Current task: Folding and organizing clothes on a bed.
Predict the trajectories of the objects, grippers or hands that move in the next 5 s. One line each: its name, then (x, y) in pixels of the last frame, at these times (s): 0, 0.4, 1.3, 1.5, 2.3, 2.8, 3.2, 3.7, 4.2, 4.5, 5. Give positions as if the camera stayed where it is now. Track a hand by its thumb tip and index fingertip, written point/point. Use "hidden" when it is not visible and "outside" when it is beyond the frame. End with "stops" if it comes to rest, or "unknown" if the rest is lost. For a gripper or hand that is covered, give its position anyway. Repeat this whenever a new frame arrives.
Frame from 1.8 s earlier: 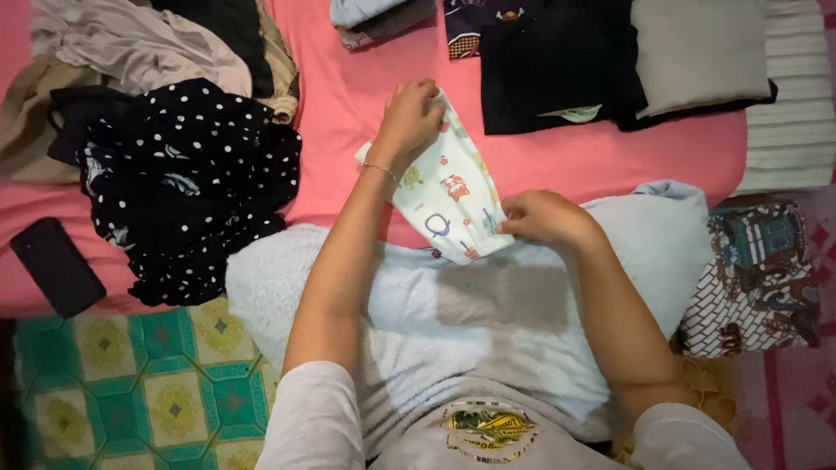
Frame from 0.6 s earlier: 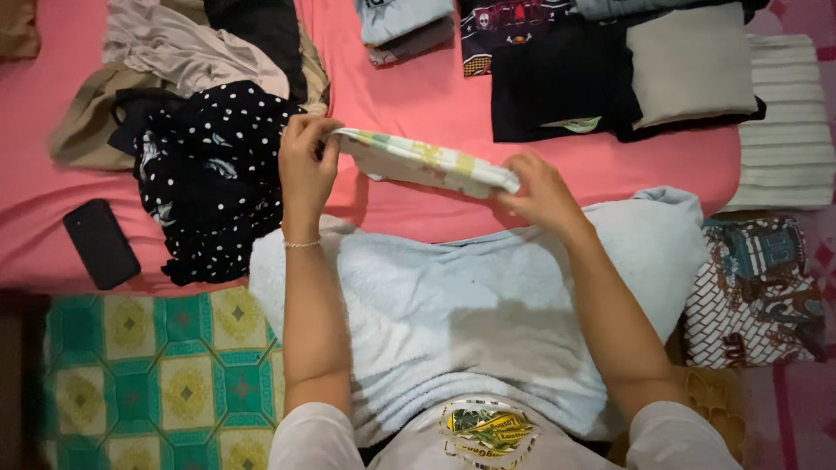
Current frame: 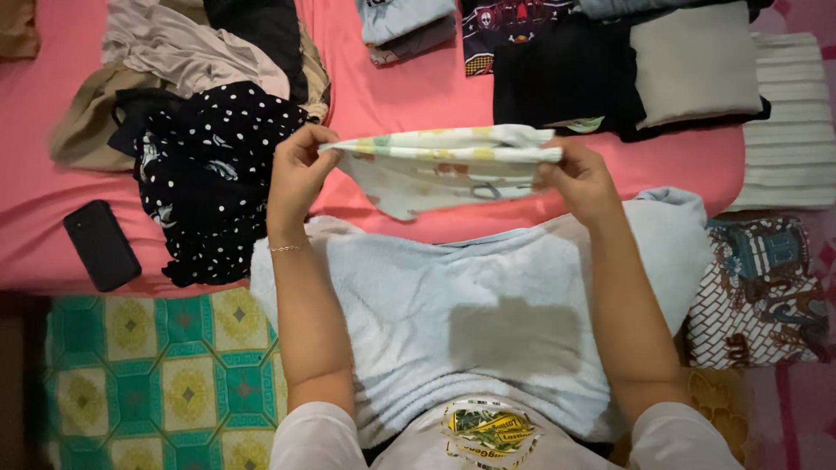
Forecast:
white patterned baby pants: (438, 164) (437, 149) (477, 192) (482, 132) (479, 157) (477, 145) (484, 197) (461, 109) (452, 145) (446, 176) (449, 176)
left hand: (339, 153)/(338, 145) (339, 137)/(339, 132) (377, 197)/(381, 194) (385, 104)/(372, 73) (447, 234)/(458, 171) (435, 170)/(445, 154) (445, 177)/(452, 171) (441, 173)/(436, 154) (424, 202)/(447, 174) (400, 227)/(424, 210) (404, 228)/(420, 214)
right hand: (543, 167)/(541, 152) (528, 177)/(531, 164) (546, 173)/(555, 158) (534, 172)/(568, 152) (499, 214)/(484, 195) (526, 169)/(511, 146) (517, 171)/(517, 187) (505, 176)/(496, 153) (495, 200)/(471, 172) (485, 239)/(467, 219) (499, 175)/(491, 153)

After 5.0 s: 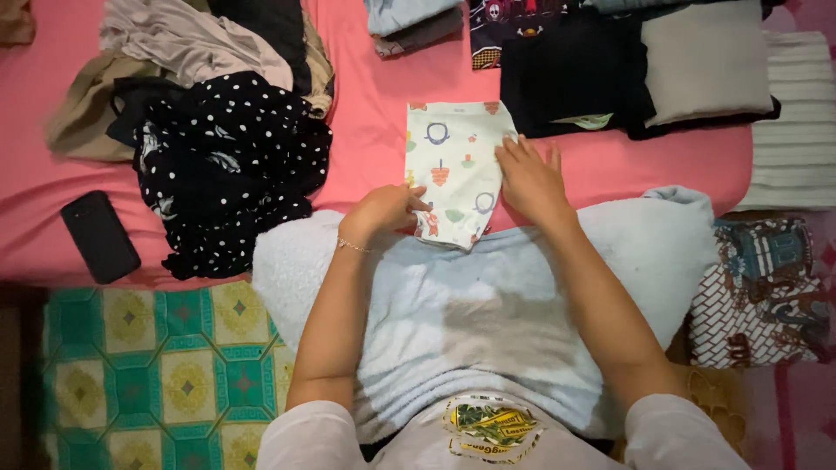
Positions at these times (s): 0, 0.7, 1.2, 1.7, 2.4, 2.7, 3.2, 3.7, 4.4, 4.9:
white patterned baby pants: (456, 170) (455, 138) (456, 167) (457, 159) stops
left hand: (410, 222)/(426, 208) (416, 134)/(417, 152) (421, 162)/(411, 171) (422, 141)/(412, 141) (411, 194)/(399, 202) (406, 191)/(397, 200) (407, 199)/(395, 198) (411, 201)/(399, 198) (418, 188)/(403, 197) (452, 163)/(448, 132)
right hand: (507, 170)/(500, 147) (488, 140)/(492, 133) (480, 169)/(495, 153) (484, 145)/(482, 137) (500, 187)/(512, 191) (498, 193)/(513, 193) (500, 193)/(519, 196) (501, 190)/(509, 190) (499, 179)/(510, 182) (466, 165)/(465, 134)

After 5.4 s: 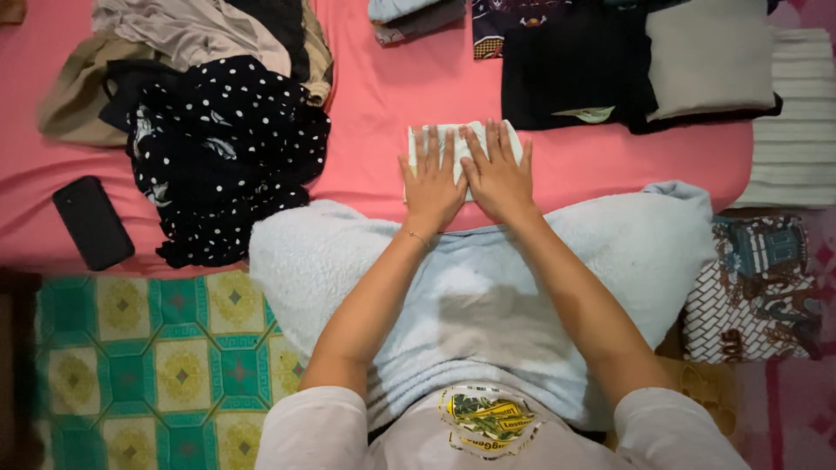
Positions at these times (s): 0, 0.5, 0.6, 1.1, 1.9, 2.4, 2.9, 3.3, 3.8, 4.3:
white patterned baby pants: (462, 158) (467, 162) (469, 161) (460, 142) (458, 140) (457, 144) (455, 142) (458, 139) (447, 134) (378, 68)
pale pink garment: (193, 30) (193, 30) (193, 30) (193, 30) (193, 30) (193, 30) (193, 30) (159, 8) (147, 15) (153, 39)
khaki and black garment: (294, 39) (294, 39) (294, 39) (294, 39) (294, 39) (294, 39) (299, 26) (244, 26) (242, 31) (228, 45)
left hand: (467, 171)/(448, 130) (441, 156)/(406, 141) (442, 159)/(414, 150) (423, 139)/(426, 137) (431, 142)/(435, 139) (431, 146)/(437, 135) (352, 96)/(349, 88) (227, 61)/(206, 40) (238, 71)/(234, 47) (228, 82)/(228, 84)
right hand: (464, 161)/(470, 128) (482, 155)/(532, 121) (485, 160)/(537, 130) (501, 141)/(524, 113) (496, 145)/(511, 120) (497, 150)/(512, 119) (499, 151)/(517, 123) (505, 154)/(520, 124) (483, 139)/(487, 144) (441, 66)/(435, 45)

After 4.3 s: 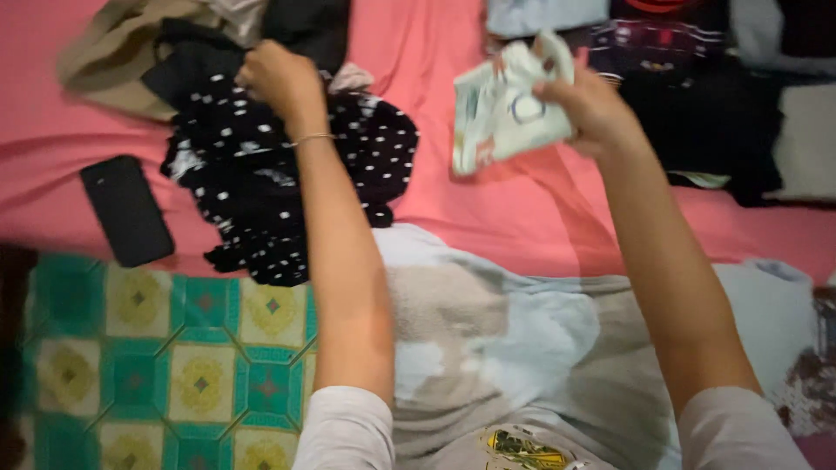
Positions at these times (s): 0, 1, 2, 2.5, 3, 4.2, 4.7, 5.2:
white patterned baby pants: (512, 107) (413, 30) (396, 22) (396, 22) (396, 22) hidden (409, 55) hidden
light blue lettered shirt: (546, 14) (546, 14) outside (543, 1) outside (429, 29) (423, 28) hidden
khaki and black garment: (311, 29) (320, 37) (324, 23) (322, 24) (327, 25) (336, 22) (334, 23) (341, 20)
left hand: (278, 57)/(276, 57) (301, 61)/(283, 42) (307, 58)/(288, 33) (312, 58)/(291, 32) (315, 54)/(296, 31) (335, 46)/(334, 23) (328, 45)/(326, 23) (328, 43)/(325, 21)
right hand: (536, 93)/(529, 67) (424, 105)/(429, 70) outside/(553, 0) outside/(563, 2) outside (472, 29)/(473, 48) (437, 26)/(439, 31) unknown

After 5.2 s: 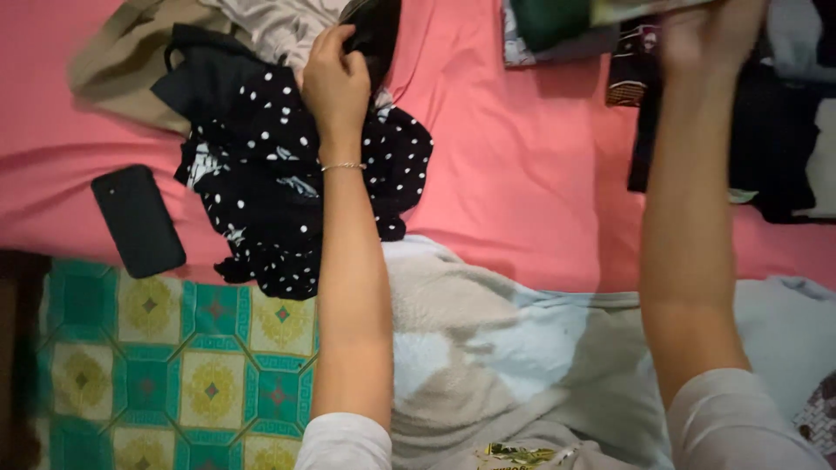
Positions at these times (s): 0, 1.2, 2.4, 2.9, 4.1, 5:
folded stack with dark green garment: (556, 27) (568, 5) (726, 10) hidden (726, 8) (712, 18)
pale pink garment: (287, 26) (309, 9) stops
khaki and black garment: (375, 34) (413, 27) stops
left hand: (351, 49)/(349, 26) (480, 112)/(471, 84) (502, 148)/(516, 108) (501, 149)/(514, 106) (497, 142)/(510, 101) (498, 137)/(508, 94)

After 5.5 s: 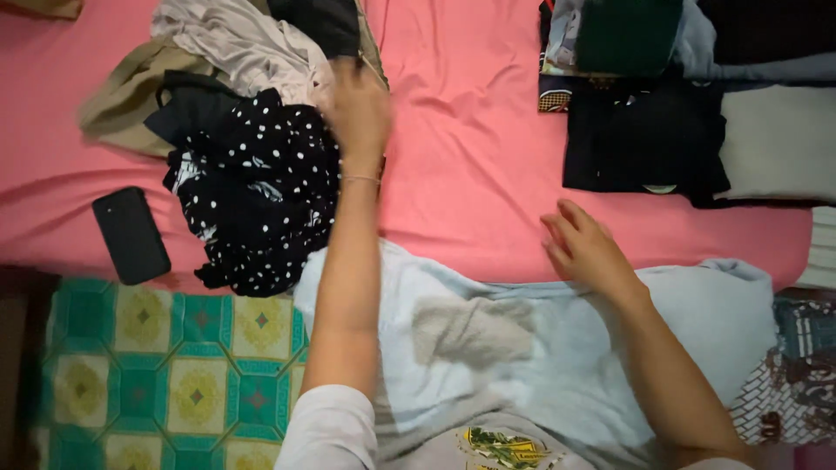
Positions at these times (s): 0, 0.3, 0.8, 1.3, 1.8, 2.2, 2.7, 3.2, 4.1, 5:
dark brown garment: hidden hidden (274, 167) (285, 191) (121, 245) (376, 170) (469, 185) (483, 195) (485, 84) (499, 142)
black polka-dot garment: (259, 189) (262, 214) (285, 250) stops
pale pink garment: (255, 50) (261, 56) (284, 71) stops
khaki and black garment: (337, 37) (358, 65) stops
left hand: (381, 94)/(369, 74) (318, 142)/(253, 100) (301, 212)/(266, 187) (294, 218)/(283, 223) (47, 271)/(15, 275) (465, 197)/(440, 201) (488, 197)/(482, 193) (470, 194)/(473, 185) (387, 145)/(378, 138) (490, 200)/(487, 199)
right hand: (545, 244)/(544, 217) (543, 233)/(541, 209) (544, 230)/(543, 207) (546, 228)/(545, 206) (545, 227)/(544, 205) (546, 227)/(544, 204) (569, 184)/(570, 167) (521, 218)/(535, 189) (583, 177)/(586, 163) (523, 205)/(510, 208)

